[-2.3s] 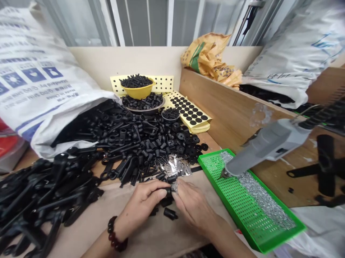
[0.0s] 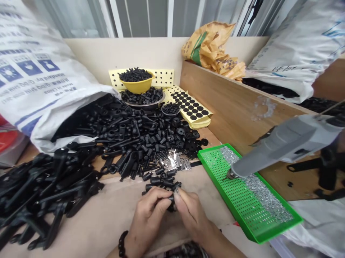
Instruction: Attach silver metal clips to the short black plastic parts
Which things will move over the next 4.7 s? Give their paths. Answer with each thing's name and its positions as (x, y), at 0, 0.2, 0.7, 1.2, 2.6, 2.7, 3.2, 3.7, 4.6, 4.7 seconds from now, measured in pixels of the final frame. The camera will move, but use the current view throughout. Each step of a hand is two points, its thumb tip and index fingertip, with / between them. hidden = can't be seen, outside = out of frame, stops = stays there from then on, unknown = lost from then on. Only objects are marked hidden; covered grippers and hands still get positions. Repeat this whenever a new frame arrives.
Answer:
short black plastic part: (169, 200) (168, 196) (164, 205) (139, 189) hidden hidden hidden hidden hidden hidden
short black plastic part: hidden hidden hidden hidden hidden hidden (163, 169) (169, 175) (171, 196) (171, 198)
left hand: (169, 199)/(173, 199) (169, 199)/(169, 194) (164, 207)/(166, 204) (139, 191)/(140, 192) (140, 154)/(144, 149) (139, 152)/(144, 148) (164, 164)/(164, 165) (169, 172)/(168, 172) (168, 196)/(173, 197) (169, 199)/(172, 200)
right hand: (178, 195)/(174, 208) (177, 195)/(178, 209) (170, 197)/(172, 212) (171, 178)/(176, 188) (172, 168)/(173, 177) (172, 169)/(174, 178) (175, 169)/(174, 178) (179, 177)/(176, 186) (181, 195)/(174, 204) (180, 200)/(177, 212)

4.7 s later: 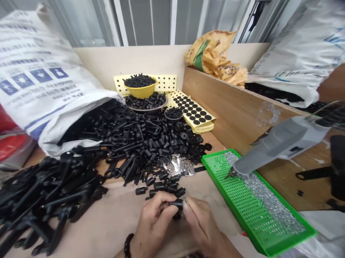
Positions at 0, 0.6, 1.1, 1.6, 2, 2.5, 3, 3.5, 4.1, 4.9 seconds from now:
short black plastic part: (176, 205) (171, 207) (169, 209) (144, 189) hidden hidden hidden hidden hidden hidden
short black plastic part: hidden hidden hidden hidden hidden hidden hidden (156, 152) (176, 183) (172, 193)
left hand: (174, 206)/(178, 207) (170, 209)/(167, 207) (165, 213)/(170, 215) (150, 189)/(151, 191) (145, 178)/(147, 179) (153, 168)/(156, 164) (162, 170)/(164, 169) (157, 156)/(161, 153) (177, 179)/(176, 181) (174, 194)/(172, 193)
right hand: (186, 207)/(182, 220) (181, 206)/(179, 217) (179, 210)/(175, 223) (179, 191)/(182, 201) (177, 190)/(182, 200) (179, 183)/(183, 194) (181, 180)/(181, 191) (189, 177)/(188, 187) (184, 184)/(181, 192) (181, 198)/(179, 209)

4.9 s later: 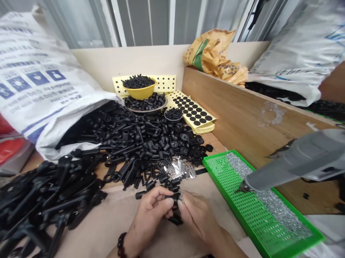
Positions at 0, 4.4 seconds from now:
right hand: (182, 203)/(180, 215) (185, 208)/(188, 212)

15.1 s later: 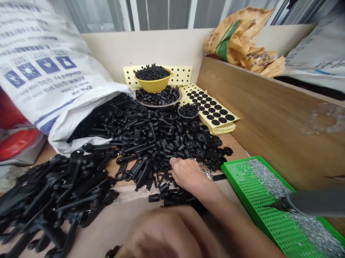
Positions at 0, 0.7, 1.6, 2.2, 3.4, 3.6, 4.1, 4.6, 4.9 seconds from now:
short black plastic part: hidden hidden (157, 174) (182, 195) (189, 209) (188, 212) (188, 216) (189, 219) (192, 222)
bunch of silver metal clips: hidden (174, 175) hidden hidden hidden (193, 223) hidden hidden hidden
left hand: (168, 228)/(177, 213) (170, 172)/(169, 171) (159, 177)/(162, 171) (182, 199)/(186, 192) (188, 211)/(195, 208) (186, 216)/(195, 210) (187, 217)/(189, 211) (187, 221)/(192, 215) (189, 222)/(191, 216)
right hand: (176, 167)/(174, 166) (174, 178)/(178, 183) (190, 184)/(192, 196) (194, 198)/(192, 205) (200, 211)/(196, 221) (196, 210)/(195, 228) (199, 219)/(197, 232) (200, 221)/(196, 232) (202, 226)/(198, 236)

